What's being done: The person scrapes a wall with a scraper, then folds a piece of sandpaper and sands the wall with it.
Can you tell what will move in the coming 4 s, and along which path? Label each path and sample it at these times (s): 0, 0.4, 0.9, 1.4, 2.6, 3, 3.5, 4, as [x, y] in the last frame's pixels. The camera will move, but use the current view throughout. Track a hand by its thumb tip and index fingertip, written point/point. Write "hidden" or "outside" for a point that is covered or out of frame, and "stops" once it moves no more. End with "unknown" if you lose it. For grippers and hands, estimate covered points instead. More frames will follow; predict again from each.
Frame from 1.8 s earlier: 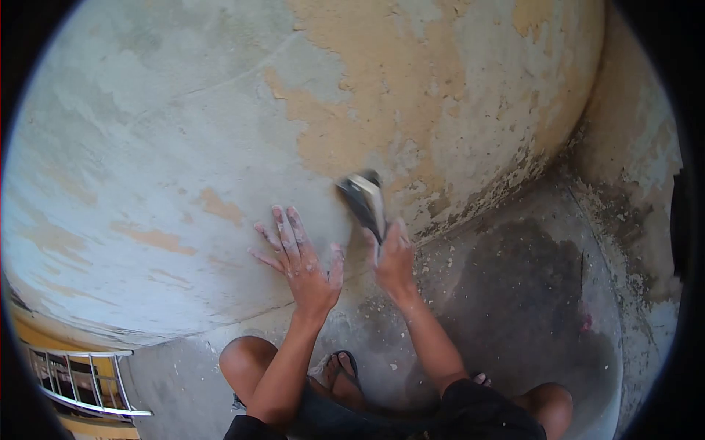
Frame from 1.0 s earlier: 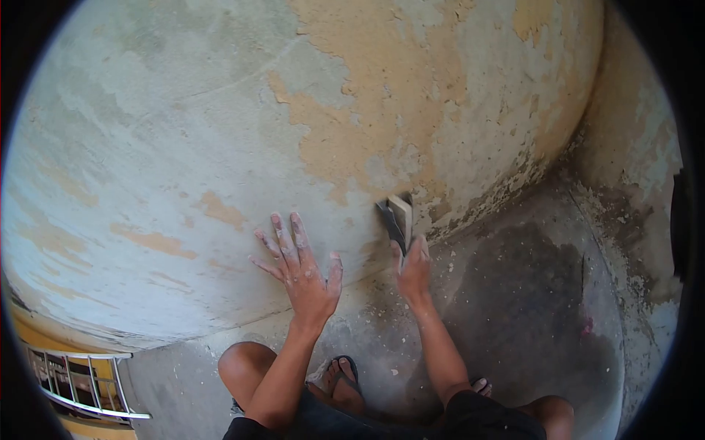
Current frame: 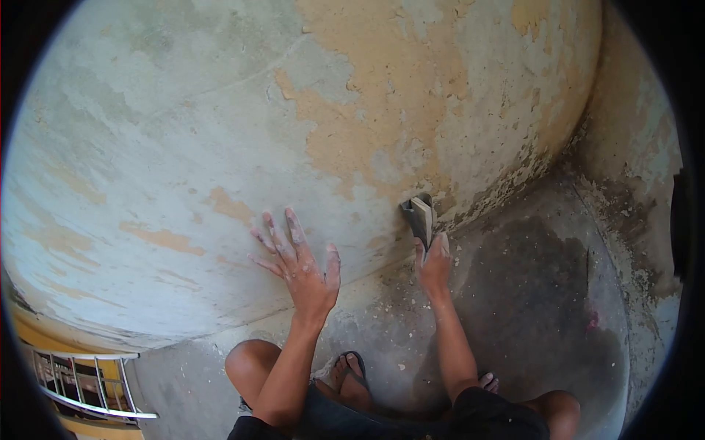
dark sandpaper wrapped around a block: [420, 220] [416, 204] [425, 205] [426, 205] [401, 206] [392, 216] [389, 188] [387, 180]
right hand: [416, 240]/[429, 243] [410, 222]/[424, 226] [417, 224]/[432, 227] [417, 225]/[431, 227] [393, 231]/[410, 233] [386, 234]/[402, 235] [382, 221]/[397, 226] [385, 215]/[401, 219]

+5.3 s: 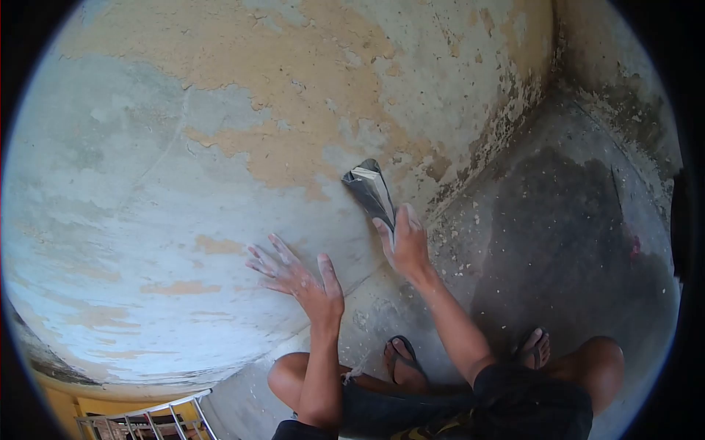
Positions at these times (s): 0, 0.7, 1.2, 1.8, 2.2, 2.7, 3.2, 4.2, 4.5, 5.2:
dark sandpaper wrapped around a block: [372, 195] [315, 282] [330, 273] [350, 274] [357, 272] [332, 279] [326, 282] [311, 274] [329, 262] [303, 297]
left hand: [323, 251]/[268, 237] [292, 283]/[286, 260] [338, 275]/[299, 250] [339, 277]/[317, 247] [348, 272]/[319, 241] [337, 274]/[275, 252] [330, 277]/[266, 260] [300, 279]/[236, 276] [303, 281]/[254, 265] [290, 279]/[292, 265]
right hand: [375, 217]/[394, 212] [352, 298]/[351, 283] [369, 312]/[360, 285] [391, 249]/[379, 261] [387, 276]/[359, 251] [372, 285]/[352, 267] [366, 280]/[346, 269] [352, 282]/[345, 280] [358, 281]/[367, 251] [362, 284]/[361, 251]

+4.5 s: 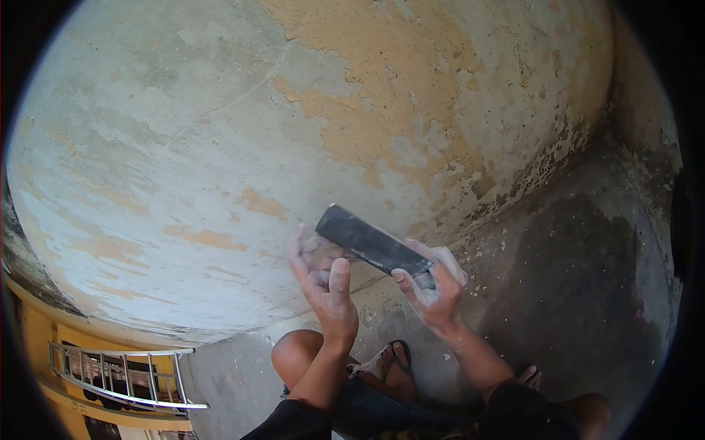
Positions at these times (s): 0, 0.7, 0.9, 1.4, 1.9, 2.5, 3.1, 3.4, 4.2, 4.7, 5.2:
dark sandpaper wrapped around a block: [374, 244] [344, 271] [341, 277] [358, 282] [342, 282] [354, 275] [359, 281] [364, 264] [357, 253] [400, 273] [435, 246]
left hand: [349, 255]/[298, 230] [338, 249]/[341, 238] [331, 258]/[341, 246] [375, 286]/[381, 243] [334, 276]/[360, 248] [339, 276]/[354, 244] [327, 303]/[362, 233] [359, 258]/[356, 234] [355, 245]/[356, 233] [396, 259]/[394, 243] [429, 294]/[382, 227]
right hand: [397, 269]/[412, 242] [402, 272]/[404, 243] [383, 296]/[394, 258] [365, 319]/[380, 269] [369, 322]/[369, 270] [375, 312]/[378, 264] [388, 326]/[373, 276] [380, 323]/[375, 266] [384, 283]/[386, 259] [432, 250]/[422, 218] [447, 229]/[440, 229]

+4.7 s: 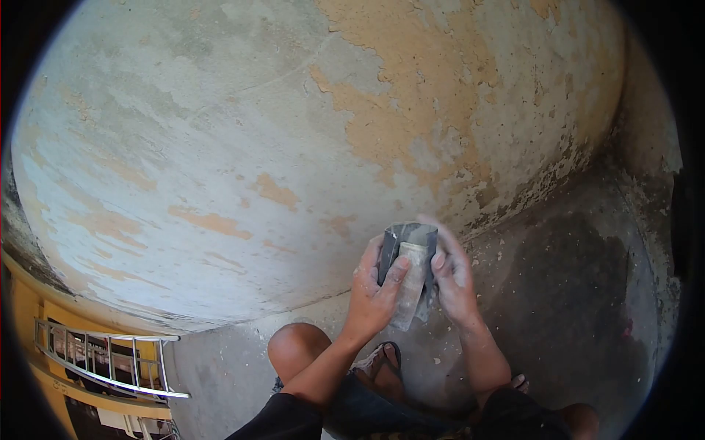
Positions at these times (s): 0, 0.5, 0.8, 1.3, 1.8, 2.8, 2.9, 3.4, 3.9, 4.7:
dark sandpaper wrapped around a block: [409, 271] [441, 248] [438, 241] [444, 243] [441, 248] [434, 253] [432, 254] [426, 255] [423, 269] [390, 279]
left hand: [406, 256]/[403, 241] [435, 293]/[395, 225] [440, 291]/[399, 223] [439, 289]/[420, 245] [441, 294]/[422, 253] [412, 260]/[417, 251] [413, 259]/[416, 250] [413, 261]/[412, 250] [408, 280]/[409, 257] [388, 291]/[386, 278]
right hand: [443, 249]/[433, 219] [454, 233]/[447, 232] [450, 236]/[441, 234] [452, 239]/[447, 230] [446, 240]/[447, 239] [429, 252]/[442, 248] [426, 254]/[438, 248] [433, 252]/[429, 241] [426, 261]/[429, 253] [391, 274]/[401, 269]

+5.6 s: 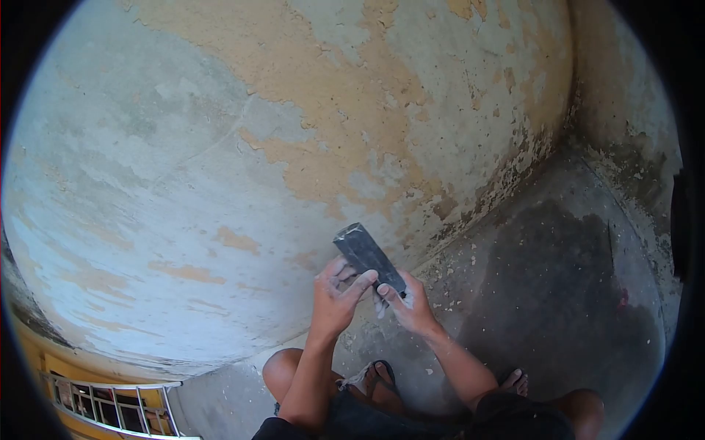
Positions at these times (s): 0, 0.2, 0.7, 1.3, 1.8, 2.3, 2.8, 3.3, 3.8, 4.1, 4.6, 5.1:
dark sandpaper wrapped around a block: [370, 262] [391, 245] [385, 235] [372, 214] [393, 235] [373, 214] [385, 220] [398, 227] [378, 204] [393, 217] [387, 204] [400, 227]
left hand: [373, 275]/[365, 259] [392, 259]/[375, 238] [334, 252]/[298, 226] [340, 252]/[305, 224] [341, 251]/[307, 223] [341, 253]/[304, 223] [343, 255]/[305, 224] [346, 258]/[307, 224] stops
right hand: [377, 289]/[373, 279] [392, 266]/[394, 261] [399, 252]/[402, 238] [390, 236]/[392, 221] [407, 252]/[408, 236] [394, 238]/[395, 218] [404, 244]/[406, 225] [411, 243]/[413, 226] [399, 229]/[400, 208] [410, 237]/[412, 222] [409, 232]/[409, 212] [410, 242]/[413, 227]

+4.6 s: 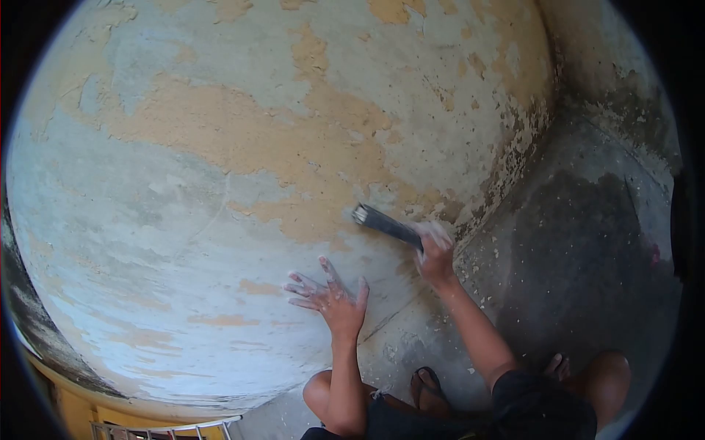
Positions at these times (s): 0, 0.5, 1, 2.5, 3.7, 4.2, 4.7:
dark sandpaper wrapped around a block: [389, 225] [409, 242] [379, 227] [367, 247] [363, 255] [392, 264] [367, 259]
right hand: [416, 246]/[410, 229] [422, 255]/[420, 241] [405, 246]/[404, 229] [399, 262]/[391, 246] [390, 270]/[386, 256] [409, 273]/[405, 259] [394, 273]/[388, 257]

